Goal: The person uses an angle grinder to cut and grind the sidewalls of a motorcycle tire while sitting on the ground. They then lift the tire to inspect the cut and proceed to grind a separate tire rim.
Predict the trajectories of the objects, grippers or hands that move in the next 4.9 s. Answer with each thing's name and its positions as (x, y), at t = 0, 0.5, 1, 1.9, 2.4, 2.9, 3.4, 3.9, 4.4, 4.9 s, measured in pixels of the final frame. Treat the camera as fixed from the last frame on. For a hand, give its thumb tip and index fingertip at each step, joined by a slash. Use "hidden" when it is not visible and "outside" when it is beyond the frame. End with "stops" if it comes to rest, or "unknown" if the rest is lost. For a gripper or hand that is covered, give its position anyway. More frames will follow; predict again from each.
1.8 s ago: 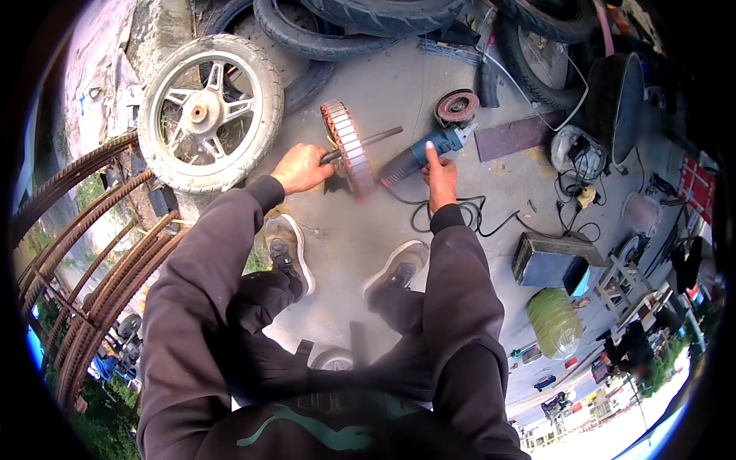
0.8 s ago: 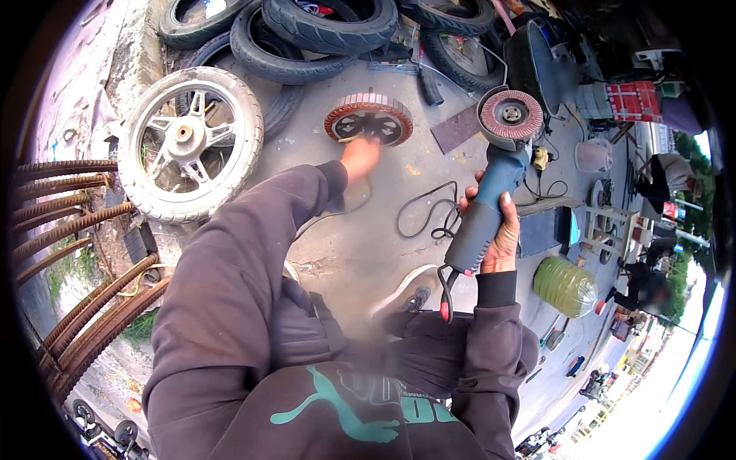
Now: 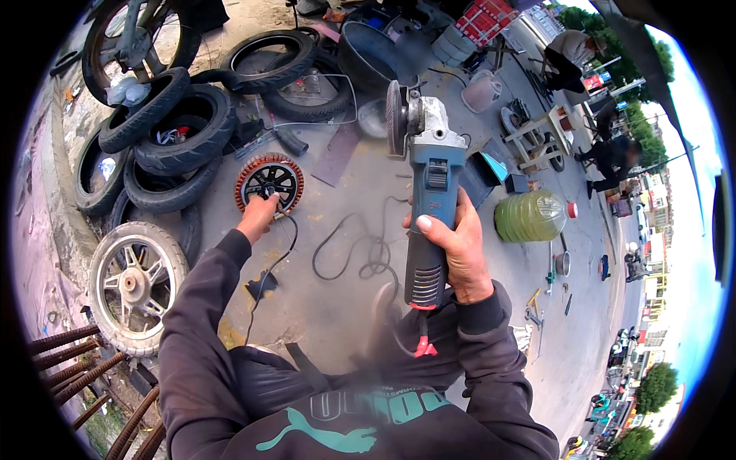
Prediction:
blue corded angle grinder: (434, 191) (396, 170) (394, 220) (387, 190) (326, 212) (294, 220) (309, 229) (285, 241) (279, 241) (274, 243)
copper-wound hub motor stator with axle: (269, 185) (257, 192) (257, 192) (272, 189) (245, 235) (218, 239) (217, 240) (215, 237) stops
left hand: (279, 194)/(273, 203) (395, 166)/(407, 158) (393, 194)/(408, 212) (292, 158)/(272, 141) (242, 244)/(233, 223) (220, 249)/(200, 242) (218, 254)/(199, 242) (213, 249)/(195, 241) stops
right hand: (422, 217)/(425, 186) (386, 192)/(404, 160) (388, 213)/(387, 208) (368, 189)/(378, 187) (312, 210)/(318, 211) (284, 229)/(288, 226) (296, 233)/(300, 229) (275, 249)/(282, 244) (269, 252)/(276, 245) (264, 255)/(272, 248)

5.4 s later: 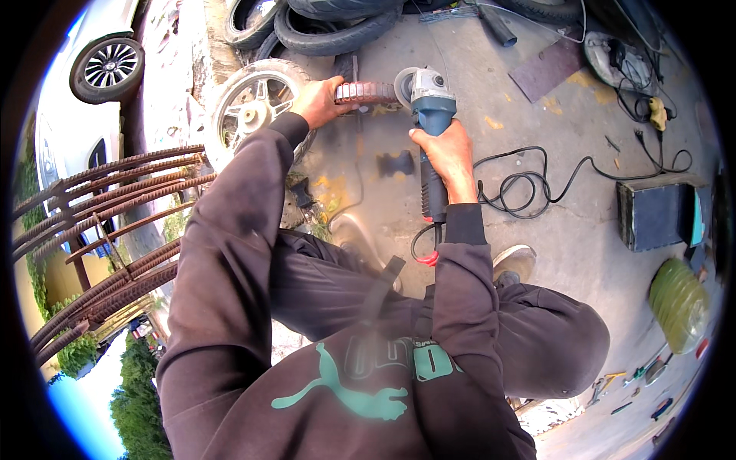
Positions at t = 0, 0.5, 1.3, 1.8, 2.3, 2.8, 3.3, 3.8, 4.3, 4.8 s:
blue corded angle grinder: (432, 127) (420, 124) (409, 121) (408, 122) (421, 122) (441, 131) (438, 128) (411, 122) (441, 128) (474, 142)
copper-wound hub motor stator with axle: (367, 94) (359, 93) (359, 93) (357, 91) (361, 91) (365, 95) (365, 95) (357, 92) (362, 97) (392, 99)
left hand: (355, 106)/(340, 93) (357, 106)/(342, 93) (360, 106)/(345, 91) (360, 104)/(345, 91) (356, 105)/(344, 92) (353, 106)/(339, 93) (353, 106)/(339, 92) (357, 106)/(343, 92) (343, 116)/(338, 86) (373, 104)/(362, 92)
right hand: (411, 133)/(430, 128) (402, 134)/(429, 125) (393, 136)/(427, 125) (392, 135)/(426, 123) (403, 134)/(428, 125) (421, 136)/(433, 137) (417, 135)/(433, 129) (394, 135)/(419, 124) (420, 139)/(451, 132) (454, 143)/(465, 141)

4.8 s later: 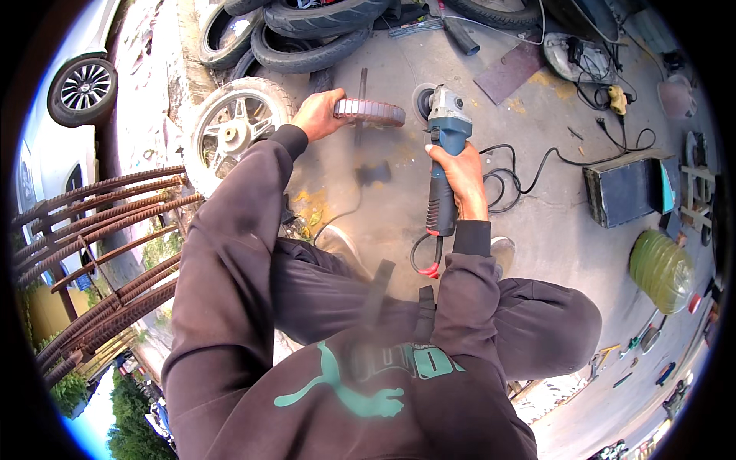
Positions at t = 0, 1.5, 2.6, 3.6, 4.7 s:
blue corded angle grinder: (449, 146) (430, 143) (419, 140) (434, 141) (432, 143)
left hand: (350, 117)/(340, 105) (354, 119)/(344, 104) (367, 118)/(355, 103) (350, 120)/(338, 106) (355, 118)/(345, 103)
right hand: (430, 147)/(439, 146) (411, 151)/(425, 145) (400, 153)/(429, 143) (414, 146)/(426, 144) (411, 149)/(424, 145)

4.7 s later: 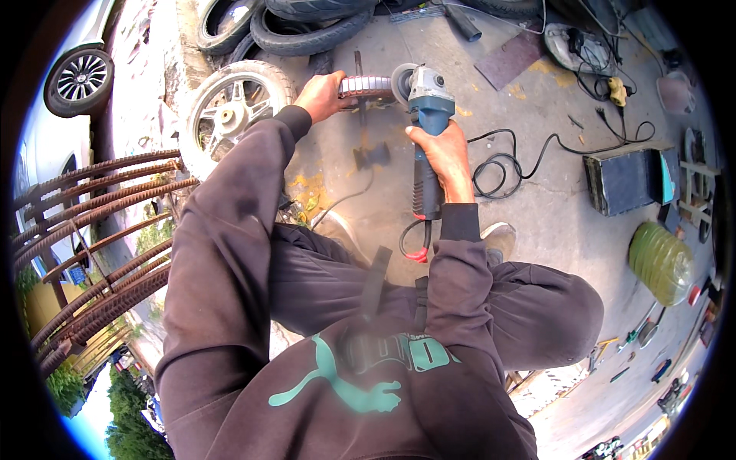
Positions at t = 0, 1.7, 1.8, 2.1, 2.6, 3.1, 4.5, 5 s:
blue corded angle grinder: (431, 124) (440, 125) (439, 124) (436, 124) (435, 121) (425, 121) (419, 115) (414, 110)
copper-wound hub motor stator with axle: (366, 89) (363, 90) (363, 90) (362, 91) (364, 91) (372, 87) (345, 91) (349, 89)
left hand: (353, 100)/(343, 85) (343, 103)/(332, 88) (343, 103)/(332, 88) (344, 103)/(333, 90) (351, 103)/(340, 89) (367, 101)/(358, 86) (324, 103)/(316, 88) (331, 102)/(325, 86)
right hand: (411, 130)/(423, 127) (421, 127)/(431, 128) (421, 127)/(429, 128) (417, 127)/(424, 129) (415, 129)/(429, 127) (406, 134)/(431, 126) (401, 120)/(410, 123) (395, 119)/(407, 117)

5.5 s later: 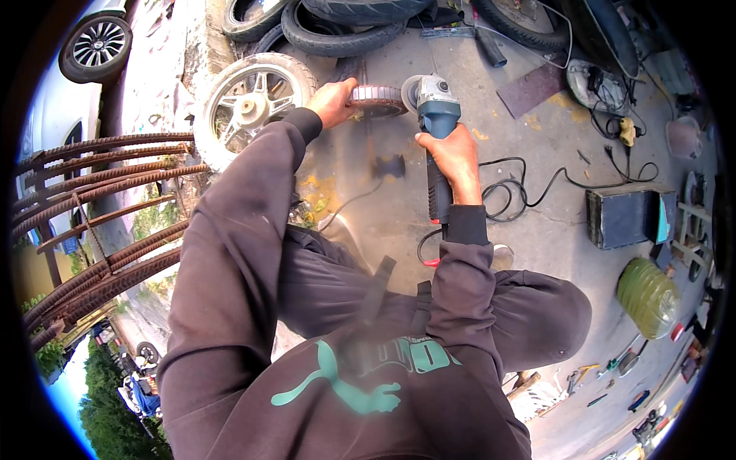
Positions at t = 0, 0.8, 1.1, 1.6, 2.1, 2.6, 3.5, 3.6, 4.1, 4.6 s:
blue corded angle grinder: (438, 129) (428, 132) (435, 133) (425, 128) (431, 131) (431, 129) (474, 150) (486, 153) (465, 149) (435, 134)
copper-wound hub motor stator with axle: (375, 98) (373, 96) (374, 97) (371, 94) (370, 96) (362, 98) (394, 103) (399, 103) (367, 101) (360, 103)
left hand: (355, 108)/(352, 93) (357, 108)/(354, 93) (356, 109)/(353, 93) (356, 108)/(352, 92) (351, 110)/(346, 94) (345, 112)/(338, 93) (369, 115)/(373, 84) (370, 114)/(373, 88) (337, 115)/(334, 96) (331, 118)/(328, 100)
right hand: (422, 138)/(442, 133) (411, 141)/(428, 136) (418, 140)/(435, 136) (410, 137)/(434, 130) (414, 137)/(428, 135) (413, 133)/(422, 132) (457, 145)/(469, 148) (468, 149)/(480, 152) (448, 147)/(456, 148) (417, 135)/(425, 136)

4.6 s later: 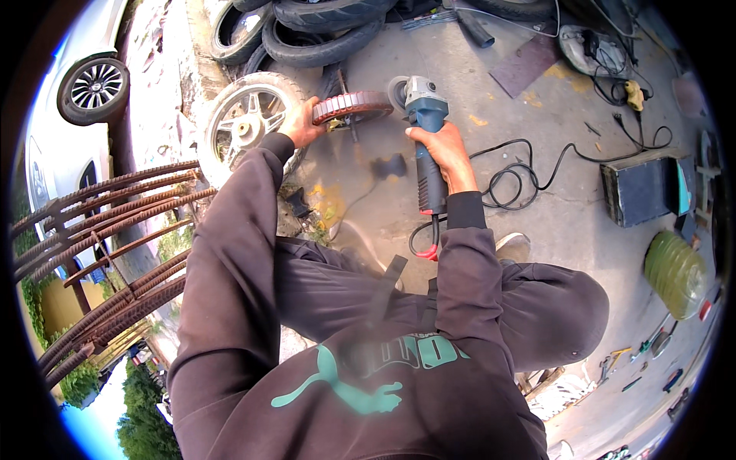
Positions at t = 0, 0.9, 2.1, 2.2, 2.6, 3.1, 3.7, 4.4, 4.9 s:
copper-wound hub motor stator with axle: (352, 107) (351, 104) (360, 104) (359, 104) (358, 101) (358, 103) (373, 101) (378, 98) (381, 102)
left hand: (326, 126)/(320, 108) (327, 126)/(321, 109) (332, 121)/(328, 104) (332, 122)/(328, 104) (334, 121)/(330, 102) (338, 120)/(334, 102) (350, 111)/(346, 98) (355, 111)/(351, 96) (357, 112)/(357, 99)
right hand: (409, 131)/(419, 131) (404, 132)/(419, 126) (408, 132)/(426, 127) (408, 134)/(425, 128) (405, 135)/(424, 128) (401, 136)/(424, 127) (413, 132)/(440, 123) (415, 135)/(444, 126) (417, 138)/(446, 127)

